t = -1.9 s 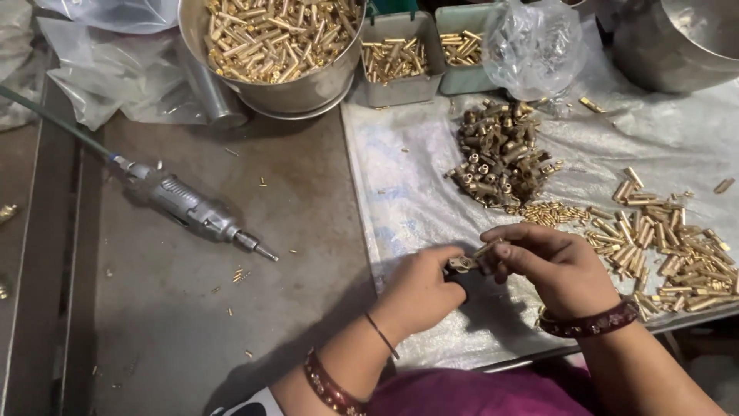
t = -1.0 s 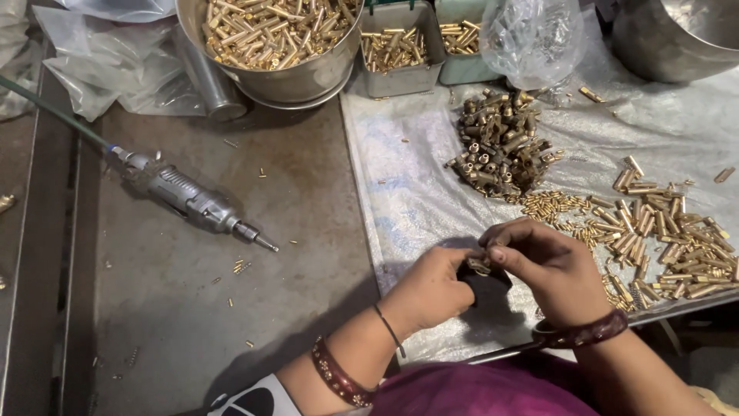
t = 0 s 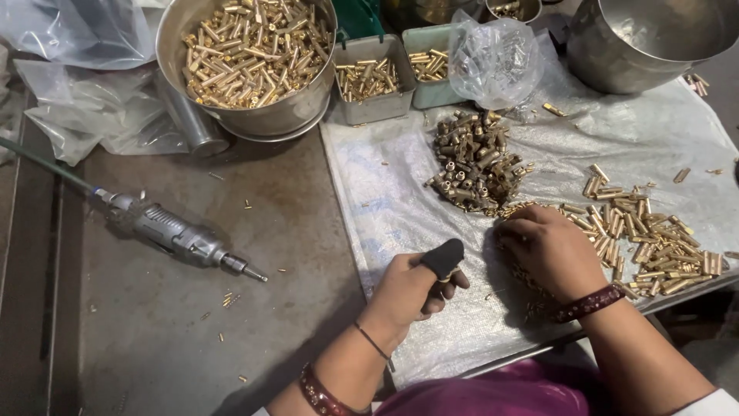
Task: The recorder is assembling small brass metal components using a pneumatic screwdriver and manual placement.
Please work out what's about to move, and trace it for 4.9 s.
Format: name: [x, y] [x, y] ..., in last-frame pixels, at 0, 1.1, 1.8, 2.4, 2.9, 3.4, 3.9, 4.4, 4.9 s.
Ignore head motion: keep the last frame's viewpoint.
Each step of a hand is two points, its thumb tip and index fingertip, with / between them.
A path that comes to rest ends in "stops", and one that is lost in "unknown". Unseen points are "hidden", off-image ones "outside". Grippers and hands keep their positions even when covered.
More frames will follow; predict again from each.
bunch of brass valve bodies: [445, 278] [431, 297] [428, 277] [438, 267] [446, 273] [438, 260] [444, 266] [444, 264] [452, 271]
brass valve stem: hidden hidden hidden hidden hidden hidden [591, 190] [461, 248] [458, 259]
left hand: [445, 253]/[458, 283] [442, 249]/[449, 282] [436, 276]/[446, 251] [440, 287]/[458, 264] [447, 291]/[461, 265] [447, 280]/[463, 261] [455, 284]/[466, 268] [445, 285]/[455, 261] [452, 292]/[463, 274]
right hand: [509, 240]/[503, 226] [452, 286]/[456, 271] [495, 219]/[499, 205] [526, 240]/[514, 225] [467, 270]/[465, 252] [584, 189]/[608, 187] [588, 196]/[605, 196] [484, 245]/[473, 228] [475, 258]/[469, 247]

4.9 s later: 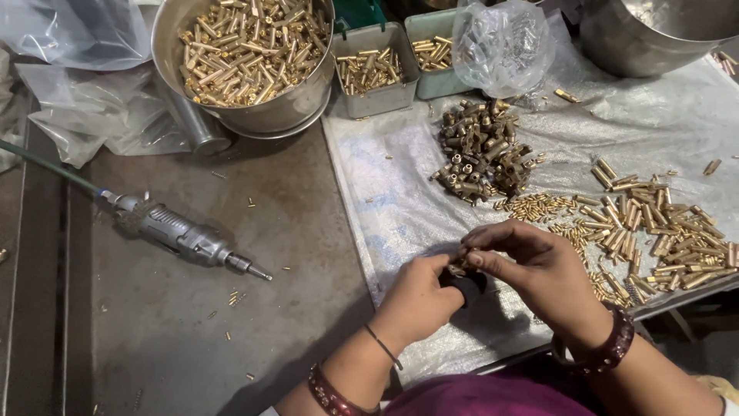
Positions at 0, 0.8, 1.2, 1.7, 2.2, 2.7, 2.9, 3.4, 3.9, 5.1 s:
bunch of brass valve bodies: [458, 269] [435, 279] [428, 271] [431, 270] [442, 277] [458, 274] [440, 291] [481, 296] [465, 282] [457, 274]
left hand: [459, 292]/[471, 272] [435, 241]/[456, 274] [419, 225]/[448, 264] [425, 229]/[450, 263] [438, 242]/[463, 269] [452, 291]/[480, 268] [445, 263]/[461, 252] [473, 313]/[489, 290] [469, 305]/[476, 286] [456, 295]/[468, 274]
right hand: [483, 256]/[476, 245] [539, 228]/[537, 214] [534, 225]/[537, 215] [511, 226]/[513, 212] [505, 241]/[495, 232] [527, 241]/[524, 226] [523, 242]/[521, 225] [527, 238]/[526, 225] [605, 180]/[604, 173] [491, 247]/[490, 232]

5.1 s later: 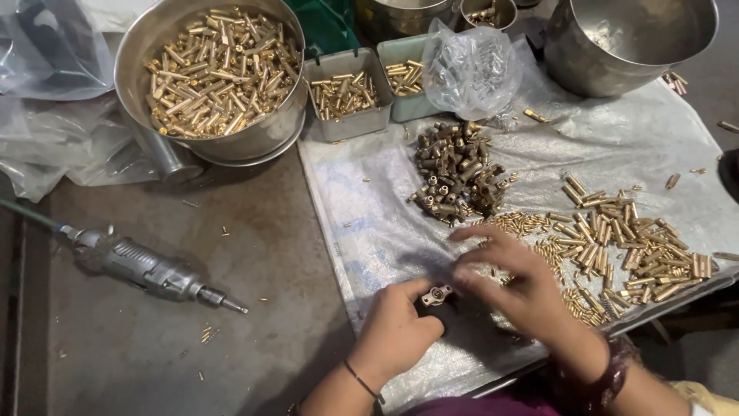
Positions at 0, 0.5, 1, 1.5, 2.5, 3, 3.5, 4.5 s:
bunch of brass valve bodies: [436, 296] [434, 290] [443, 292] [448, 297] [419, 315] [416, 308] [420, 322] [419, 306]
brass valve stem: hidden [592, 174] [467, 272] [457, 285] hidden hidden hidden hidden
left hand: [436, 317]/[447, 294] [440, 313]/[451, 291] [437, 317]/[445, 293] [439, 322]/[453, 298] [433, 280]/[451, 296] [414, 257]/[438, 291] [421, 280]/[441, 292] [431, 279]/[441, 295]
right hand: [469, 268]/[468, 253] [585, 186]/[592, 179] [485, 273]/[476, 257] [473, 281]/[468, 267] [489, 300]/[476, 275] [465, 301]/[460, 279] [452, 307]/[444, 286] [482, 218]/[484, 196]

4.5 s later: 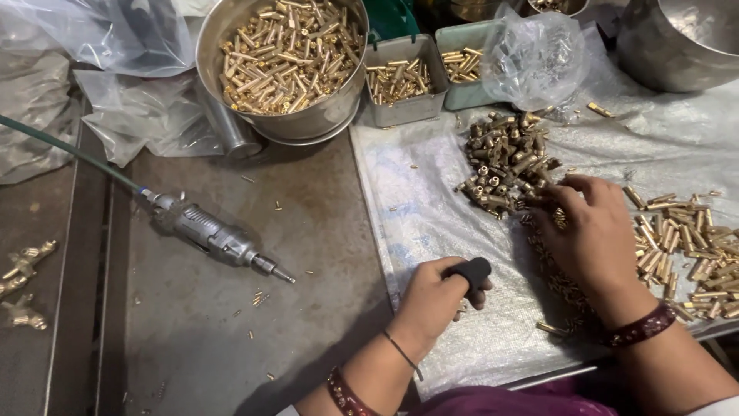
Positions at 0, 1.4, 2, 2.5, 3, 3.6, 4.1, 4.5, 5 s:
bunch of brass valve bodies: [464, 298] [456, 301] [469, 281] [470, 280] [467, 288] [476, 275] [473, 285] [470, 296] [466, 312]
brass valve stem: hidden hidden hidden hidden hidden [497, 259] [488, 278] hidden hidden
left hand: [479, 272]/[488, 289] [462, 256]/[474, 270] [485, 297]/[495, 275] [479, 299]/[482, 265] [485, 280]/[491, 271] [484, 290]/[486, 277] [479, 303]/[492, 287] [499, 309]/[510, 310] [488, 289]/[504, 293]
right hand: [537, 215]/[542, 193] [497, 240]/[491, 219] [511, 281]/[499, 263] [504, 286]/[497, 268] [626, 191]/[640, 176] [510, 261]/[503, 249] [502, 277]/[495, 262] [482, 236]/[468, 223] [443, 223]/[443, 210]

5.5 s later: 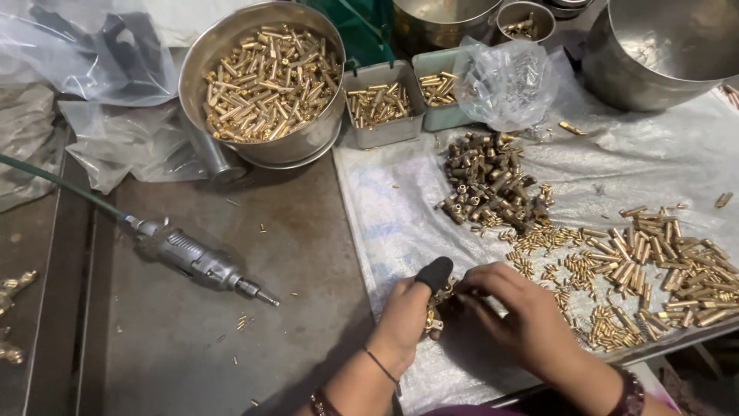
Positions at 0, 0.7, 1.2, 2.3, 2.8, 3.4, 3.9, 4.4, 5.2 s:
bunch of brass valve bodies: [436, 312] [504, 292] [501, 295] [385, 211] stops
dark brass valve body: hidden hidden hidden hidden hidden [452, 206] [445, 230] [516, 275] [528, 258]
left hand: [436, 267]/[454, 287] [500, 255]/[517, 272] [502, 259]/[509, 272] [510, 307]/[517, 279] [469, 289]/[481, 282] [455, 221]/[445, 214] [440, 236]/[442, 226] [514, 292]/[525, 277] [534, 276]/[539, 261]
right hand: [471, 303]/[465, 283] [538, 297]/[542, 276] [533, 293]/[537, 274] [518, 230]/[521, 208] [539, 226]/[547, 205] [534, 208]/[537, 189] [581, 206]/[595, 194] [584, 224]/[585, 212] [561, 270]/[558, 256]

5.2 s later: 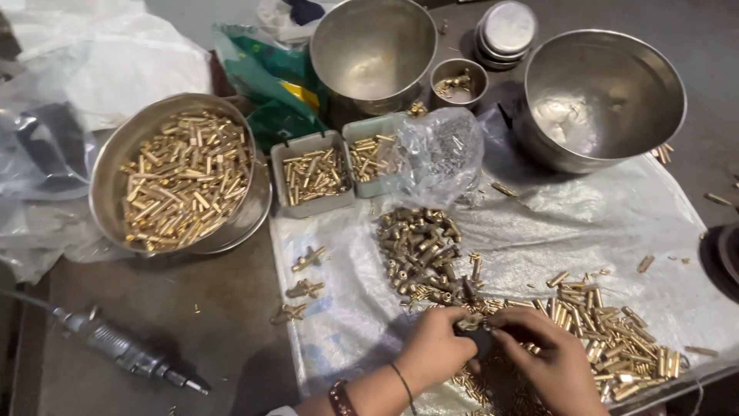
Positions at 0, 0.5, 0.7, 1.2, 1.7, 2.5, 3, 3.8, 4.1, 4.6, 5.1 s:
dark brass valve body: [471, 322] [469, 337] [461, 334] [463, 347] [456, 341] [458, 354] [429, 327] [434, 342] [436, 350] [435, 352] [444, 325]
left hand: [474, 345]/[483, 323] [472, 357]/[483, 336] [470, 357]/[481, 333] [459, 370]/[480, 348] [452, 367]/[469, 346] [462, 342]/[471, 355] [425, 296]/[442, 329] [436, 318]/[448, 329] [446, 327]/[448, 349] [446, 337]/[460, 332] [446, 354]/[457, 329]
right hand: [502, 339]/[500, 321] [487, 343]/[487, 329] [494, 335]/[492, 322] [559, 287]/[566, 272] [479, 330]/[473, 316] [490, 259]/[488, 247] [481, 273]/[481, 262] [456, 331]/[461, 317] [535, 288]/[532, 276] [494, 311]/[497, 294] [487, 347]/[480, 328]

